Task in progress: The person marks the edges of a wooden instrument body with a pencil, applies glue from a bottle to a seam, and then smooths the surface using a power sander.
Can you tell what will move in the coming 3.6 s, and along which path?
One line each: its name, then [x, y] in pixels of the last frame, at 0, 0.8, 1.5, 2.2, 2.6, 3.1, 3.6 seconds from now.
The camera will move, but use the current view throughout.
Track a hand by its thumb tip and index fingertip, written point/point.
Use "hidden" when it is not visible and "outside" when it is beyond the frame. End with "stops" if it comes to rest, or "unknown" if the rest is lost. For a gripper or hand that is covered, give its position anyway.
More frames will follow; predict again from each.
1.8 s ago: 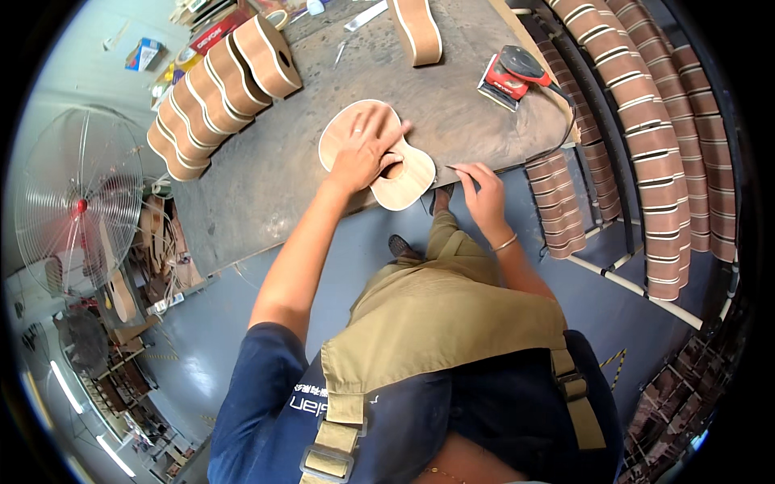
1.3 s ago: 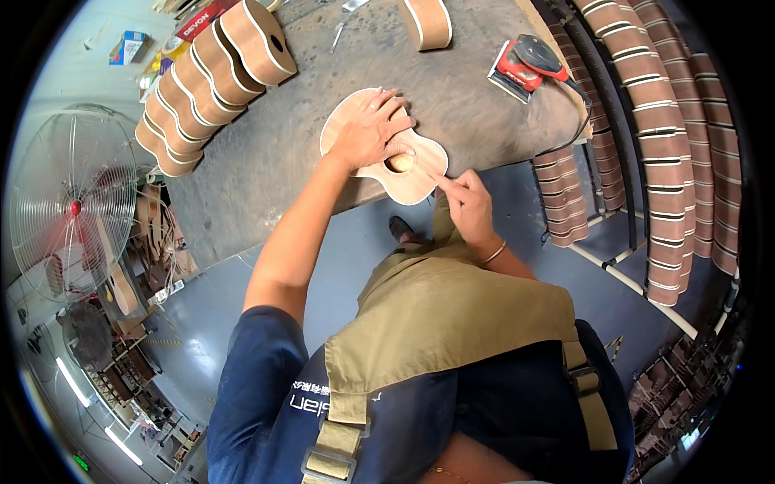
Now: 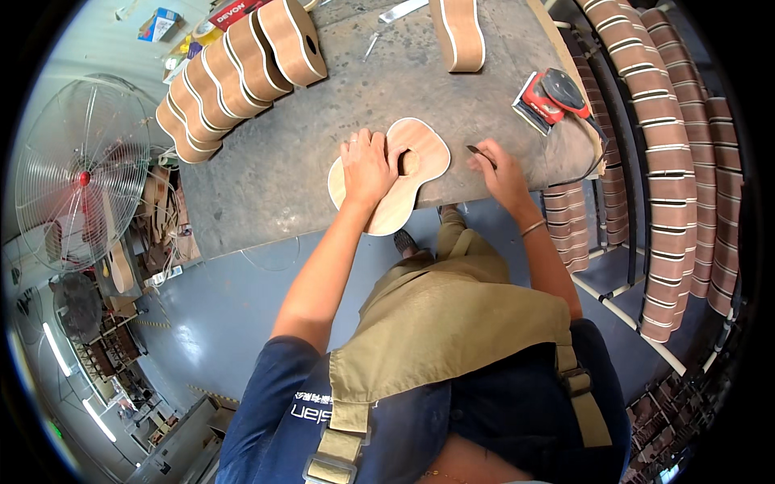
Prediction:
wooden ukulele body with white binding: [387, 174] [406, 179] [406, 174] [396, 176] [395, 175] [368, 170] [370, 175]
thin metal scraper blade: [478, 152] [428, 119] [443, 214] [434, 139] [446, 202] [456, 184] [356, 114]
left hand: [398, 149]/[380, 139] [398, 145]/[363, 128] [399, 138]/[367, 121] [395, 206]/[395, 133] [395, 203]/[387, 130] [378, 188]/[329, 152] [384, 185]/[354, 135]
right hand: [476, 154]/[474, 151] [423, 122]/[416, 118] [438, 224]/[432, 214] [438, 142]/[431, 137] [438, 204]/[432, 199] [455, 190]/[451, 184] [358, 119]/[349, 118]

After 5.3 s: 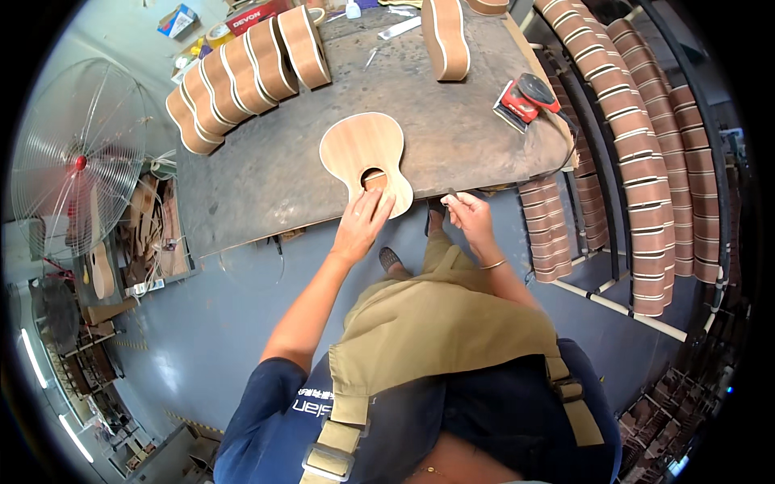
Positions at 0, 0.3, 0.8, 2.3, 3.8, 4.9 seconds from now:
wooden ukulele body with white binding: [366, 162] [363, 145] [375, 170] [377, 168] [387, 161] [384, 156]
thin metal scraper blade: [453, 194] [458, 199] [447, 148] [410, 151] [392, 110] [427, 136]
left hand: [385, 234]/[391, 197] [349, 153]/[332, 121] [381, 136]/[357, 117] [347, 134]/[335, 122] [391, 189]/[352, 166] [385, 178]/[358, 178]
right hand: [446, 199]/[441, 200] [443, 205]/[456, 199] [444, 152]/[440, 152] [412, 154]/[402, 151] [392, 113]/[386, 116] [424, 139]/[420, 135]

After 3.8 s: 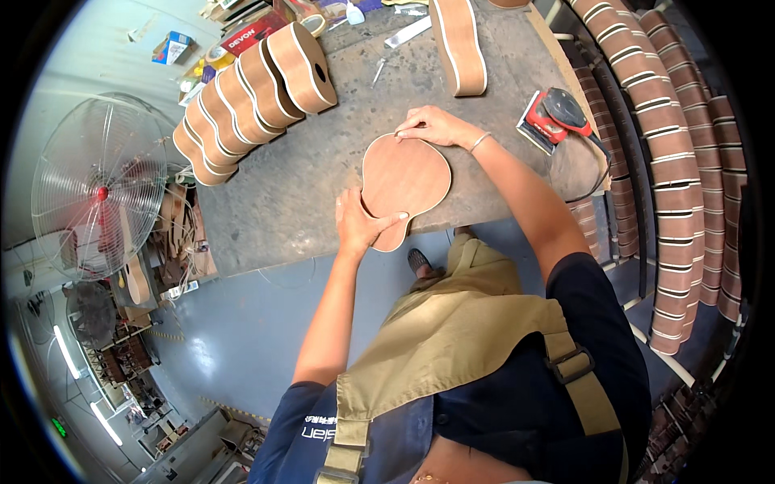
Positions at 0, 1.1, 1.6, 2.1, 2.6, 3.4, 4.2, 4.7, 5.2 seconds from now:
wooden ukulele body with white binding: [401, 189] [399, 182] [402, 181] [403, 183] [398, 167] [339, 40] [321, 68] stops
wooden ukulele body with white binding: [459, 45] [459, 45] [459, 45] [459, 45] [459, 45] [459, 45] [445, 50] [388, 184] [415, 246]
thin metal scraper blade: [403, 132] [442, 159] [431, 216] [444, 246] [475, 203] [495, 153] [507, 149] [502, 199] [433, 230]
left hand: [405, 219]/[365, 193] [400, 205]/[373, 203] [403, 202]/[375, 202] [425, 208]/[371, 178] [379, 188]/[372, 163] [358, 70]/[307, 60] [468, 66]/[426, 62] [413, 216]/[379, 190] [437, 272]/[390, 229]
right hand: [403, 136]/[398, 138] [439, 164]/[435, 158] [427, 219]/[422, 214] [436, 250]/[436, 245] [468, 203]/[468, 198] [488, 153]/[486, 151] [503, 151]/[500, 151] [491, 202]/[497, 190] [412, 266]/[413, 209]

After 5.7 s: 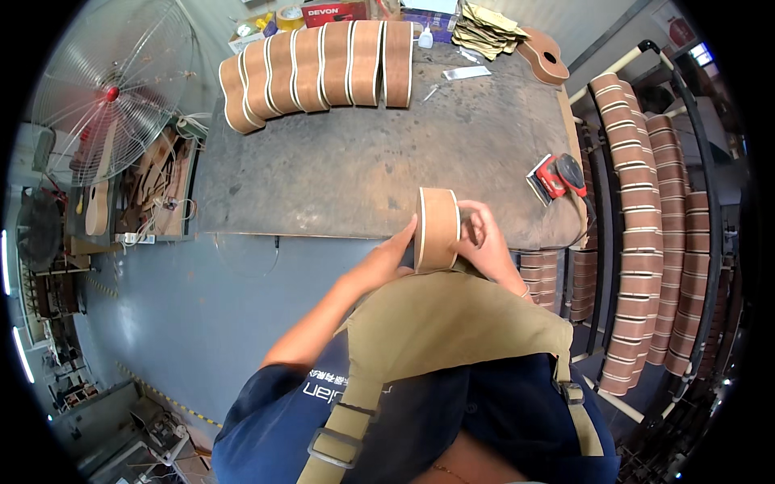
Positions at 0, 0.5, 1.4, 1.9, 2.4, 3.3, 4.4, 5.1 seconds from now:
thin metal scraper blade: [467, 220] [426, 170] [435, 181] [451, 153] [447, 155] [430, 179] [443, 171] [450, 173]
left hand: [416, 267]/[416, 215] [416, 182]/[411, 180] [408, 199]/[416, 196] [387, 200]/[422, 190] [387, 208]/[423, 199] [402, 204]/[411, 202] [422, 181]/[423, 181] [423, 186]/[430, 186]
right hand: [452, 236]/[459, 208] [429, 183]/[428, 181] [443, 195]/[445, 195] [458, 175]/[458, 176] [450, 181]/[449, 175] [439, 199]/[437, 198] [453, 179]/[445, 177] [458, 194]/[448, 183]

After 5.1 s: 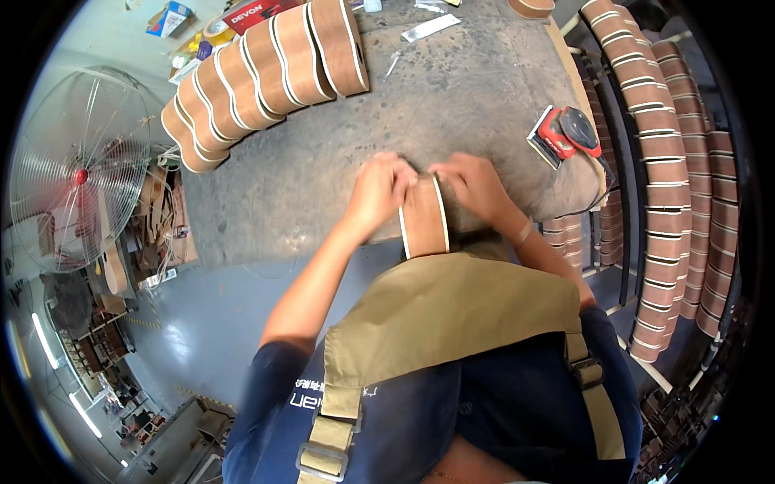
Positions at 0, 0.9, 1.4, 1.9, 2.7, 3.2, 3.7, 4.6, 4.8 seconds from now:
wooden ukulele body with white binding: [424, 218] [419, 239] [427, 188] [405, 174] [407, 179] [406, 182] [414, 188] stops
thin metal scraper blade: [425, 175] [488, 240] [468, 121] [454, 105] stops
small white glue bottle: [372, 5] [372, 5] [372, 5] [372, 5] [419, 58] [469, 156] [444, 181] [454, 187] [460, 179]
left hand: [404, 185]/[411, 183] [424, 239]/[380, 184] [425, 234]/[377, 192] [426, 212]/[382, 182] [424, 218]/[384, 173] [423, 217]/[382, 171] [419, 220]/[383, 192] [421, 224]/[387, 198] [421, 224]/[386, 199]
right hand: [446, 185]/[432, 173] [501, 235]/[497, 222] [476, 126]/[472, 119] [405, 59]/[405, 49] [419, 60]/[414, 50] [470, 164]/[465, 146] [452, 186]/[446, 168] [459, 190]/[455, 174] [461, 186]/[459, 170]

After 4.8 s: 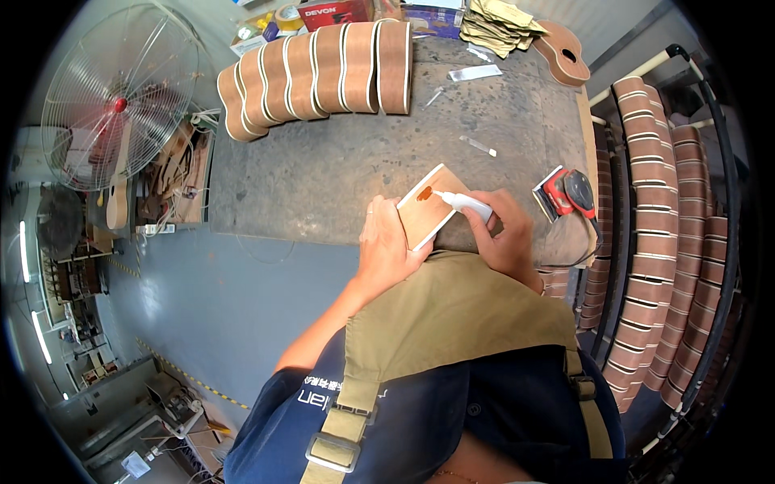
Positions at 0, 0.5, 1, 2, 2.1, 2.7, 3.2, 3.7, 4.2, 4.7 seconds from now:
wooden ukulele body with white binding: [429, 207] [428, 207] [420, 206] [442, 206] [443, 208] [463, 213] [463, 215] [459, 214] stops
small white glue bottle: [467, 204] [455, 211] [507, 150] [519, 143] [519, 143] hidden hidden hidden hidden hidden
red and black power sander: [564, 194] [564, 194] [564, 194] [559, 192] [558, 192] [512, 158] [483, 155] [485, 145] [496, 149] [486, 152]
left hand: [425, 237]/[401, 207] [423, 237]/[399, 209] [419, 237]/[390, 208] [432, 237]/[410, 201] [435, 237]/[412, 202] [459, 236]/[440, 201] [455, 239]/[438, 200] [453, 242]/[433, 204] [454, 241]/[433, 203] [453, 238]/[428, 198]
right hand: [467, 211]/[469, 197] [460, 216]/[463, 203] [504, 153]/[512, 143] [558, 194]/[571, 169] [559, 192]/[571, 169] [522, 148]/[551, 118] [485, 157]/[510, 112] [488, 146]/[508, 104] [493, 144]/[515, 105] [482, 145]/[500, 101]

